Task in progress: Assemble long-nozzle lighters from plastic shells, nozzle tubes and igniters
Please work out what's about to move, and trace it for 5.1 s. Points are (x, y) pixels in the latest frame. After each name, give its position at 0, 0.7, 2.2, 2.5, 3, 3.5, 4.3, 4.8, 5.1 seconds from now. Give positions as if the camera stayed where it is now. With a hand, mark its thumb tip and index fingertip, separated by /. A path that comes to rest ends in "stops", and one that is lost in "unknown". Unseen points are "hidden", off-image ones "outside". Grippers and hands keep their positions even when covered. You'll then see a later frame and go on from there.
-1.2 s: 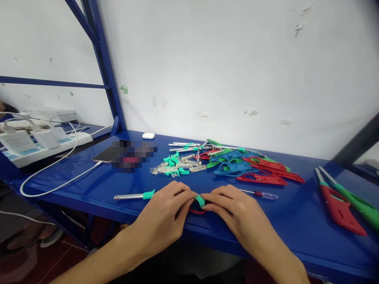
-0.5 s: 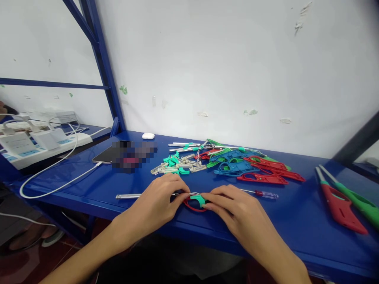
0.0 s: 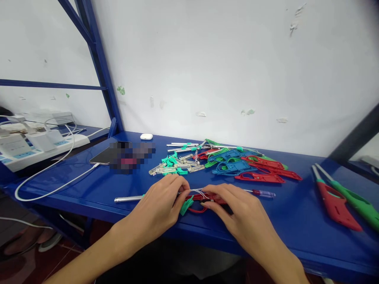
red plastic lighter shell half: (205, 203) (207, 203) (211, 203) (211, 204) stops
metal nozzle tube with teal collar: (142, 197) (144, 198) (148, 196) (150, 196) (150, 195) (150, 195) stops
teal trigger with igniter: (187, 206) (189, 207) (199, 197) (202, 199) stops
left hand: (186, 190)/(187, 196) (190, 192)/(191, 195) (192, 190)/(197, 192) (196, 196)/(199, 196) (194, 193)/(202, 196) (194, 192)/(202, 198) (195, 187)/(204, 194) stops
right hand: (206, 201)/(203, 193) (216, 199)/(210, 203) (215, 199)/(212, 205) (216, 199)/(212, 203) (216, 200)/(212, 206) (216, 200)/(213, 204) (219, 199)/(215, 205) (222, 201)/(217, 207) (225, 201)/(219, 209)

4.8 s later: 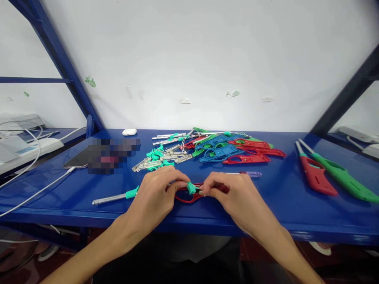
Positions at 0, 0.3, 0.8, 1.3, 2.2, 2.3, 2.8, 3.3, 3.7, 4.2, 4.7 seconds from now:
teal trigger with igniter: (191, 189) (191, 189) (190, 191) (189, 191) (191, 191) (191, 191) (190, 190) (190, 193) (193, 195) (192, 198) (192, 199)
left hand: (181, 179)/(190, 185) (181, 180)/(191, 186) (181, 187)/(188, 189) (180, 185)/(188, 188) (170, 185)/(192, 188) (170, 185)/(192, 188) (171, 181)/(190, 187) (175, 184)/(191, 190) (186, 207)/(194, 195) (183, 206)/(196, 195) (183, 209)/(192, 199)
right hand: (209, 189)/(204, 196) (212, 188)/(205, 198) (203, 189)/(205, 194) (206, 198)/(196, 191) (211, 203)/(205, 199) (211, 203)/(206, 201) (211, 202)/(204, 200) (211, 203)/(204, 200) (210, 205)/(196, 194) (209, 194)/(199, 193) (214, 203)/(194, 201)

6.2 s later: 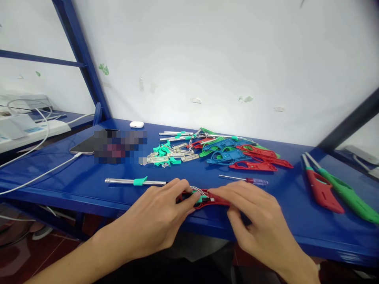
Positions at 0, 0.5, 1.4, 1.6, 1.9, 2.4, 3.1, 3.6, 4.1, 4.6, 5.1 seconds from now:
metal nozzle tube with teal collar: (140, 182) (140, 182) (157, 185) (155, 186) (157, 188) (170, 189) (173, 191) (168, 190) (170, 190) (173, 189) (166, 189)
left hand: (183, 206)/(201, 197) (191, 206)/(203, 191) (159, 186)/(167, 189) (162, 186)/(166, 188) (164, 190)/(166, 189) (168, 193)/(179, 190) (170, 191)/(184, 193) (172, 193)/(184, 187) (171, 192)/(180, 193) (164, 189)/(182, 188) (174, 194)/(182, 191)
right hand: (232, 203)/(209, 193) (225, 203)/(209, 204) (208, 214)/(192, 190) (207, 212)/(189, 197) stops

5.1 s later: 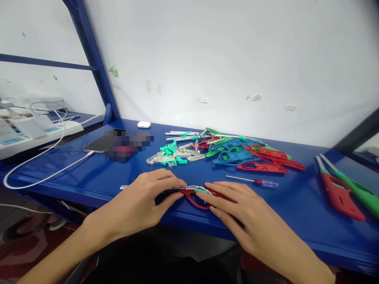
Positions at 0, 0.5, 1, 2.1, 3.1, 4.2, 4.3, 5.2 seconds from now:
red plastic lighter shell half: (214, 196) (214, 196) (214, 196) (214, 196) (218, 197) (202, 203) stops
metal nozzle tube with teal collar: (174, 188) (174, 186) (178, 186) (178, 188) (182, 187) (165, 187) (165, 187) (166, 190)
left hand: (182, 193)/(189, 190) (183, 187)/(186, 187) (180, 188)/(190, 186) (179, 186)/(190, 186) (179, 185)/(190, 183) (180, 190)/(193, 187) (179, 189)/(193, 186) (181, 193)/(192, 191)
right hand: (216, 209)/(197, 194) (215, 209)/(197, 194) (215, 209)/(196, 194) (215, 211)/(196, 194) (206, 196)/(198, 182) (207, 190)/(194, 191) (207, 190)/(194, 190) (204, 191)/(195, 189)

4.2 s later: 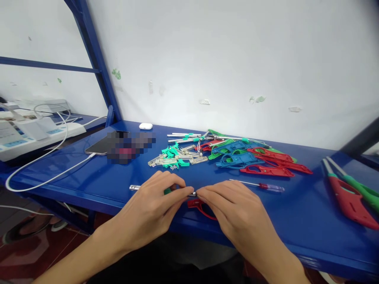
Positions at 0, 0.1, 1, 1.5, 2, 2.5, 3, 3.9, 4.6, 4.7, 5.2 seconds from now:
red plastic lighter shell half: (206, 208) (206, 209) (207, 210) (228, 212) (228, 212) (229, 211) (228, 211) (228, 213) (228, 213) (230, 213) (232, 212)
metal nozzle tube with teal collar: (168, 191) (167, 191) (168, 194) (169, 199) (171, 199) (175, 204) (171, 196) (165, 195) (166, 192) (166, 192) (156, 196)
left hand: (182, 194)/(196, 191) (182, 194)/(196, 191) (184, 197)/(196, 196) (187, 205)/(200, 202) (181, 204)/(199, 203) (170, 206)/(196, 201) (167, 198)/(199, 194) (194, 218)/(225, 218) (194, 217)/(223, 217) (196, 218)/(223, 217) (194, 213)/(218, 203)
right hand: (211, 195)/(197, 196) (210, 195)/(197, 194) (208, 196)/(198, 194) (220, 222)/(211, 201) (219, 220)/(213, 200) (218, 221)/(212, 200) (241, 227)/(229, 214) (240, 229)/(229, 214) (238, 228)/(228, 214) (238, 228)/(227, 208) (232, 236)/(215, 209)

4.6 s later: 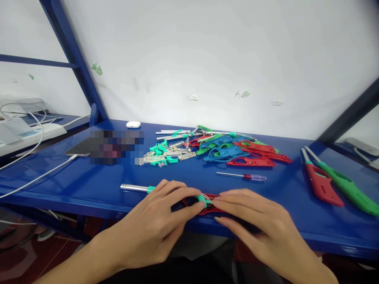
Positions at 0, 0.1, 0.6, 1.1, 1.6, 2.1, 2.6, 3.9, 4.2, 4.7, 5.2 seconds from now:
red plastic lighter shell half: (214, 205) (216, 205) (219, 204) (218, 204) (218, 206) (223, 212) (225, 208) (212, 193) stops
metal nozzle tube with teal collar: (152, 189) (151, 189) (140, 194) (138, 194) (146, 191) (150, 190) (150, 190) (154, 181) stops
teal trigger with igniter: (204, 200) (203, 200) (203, 201) (203, 202) (203, 202) (206, 208) (207, 206) (198, 189) stops
left hand: (180, 212)/(208, 209) (182, 212)/(208, 209) (179, 207)/(202, 196) (185, 201)/(198, 201) (189, 210)/(195, 206) (199, 221)/(200, 207) (197, 216)/(198, 202) (159, 172)/(170, 174) (149, 164)/(155, 169) (154, 163)/(160, 169) (153, 154)/(157, 160)
right hand: (222, 218)/(212, 206) (222, 218)/(211, 200) (217, 226)/(201, 202) (216, 227)/(201, 206) (216, 226)/(200, 204) (223, 225)/(209, 210) (218, 231)/(209, 204) (193, 161)/(184, 156) (186, 157)/(185, 159) (183, 159)/(183, 158) (181, 159)/(179, 161)

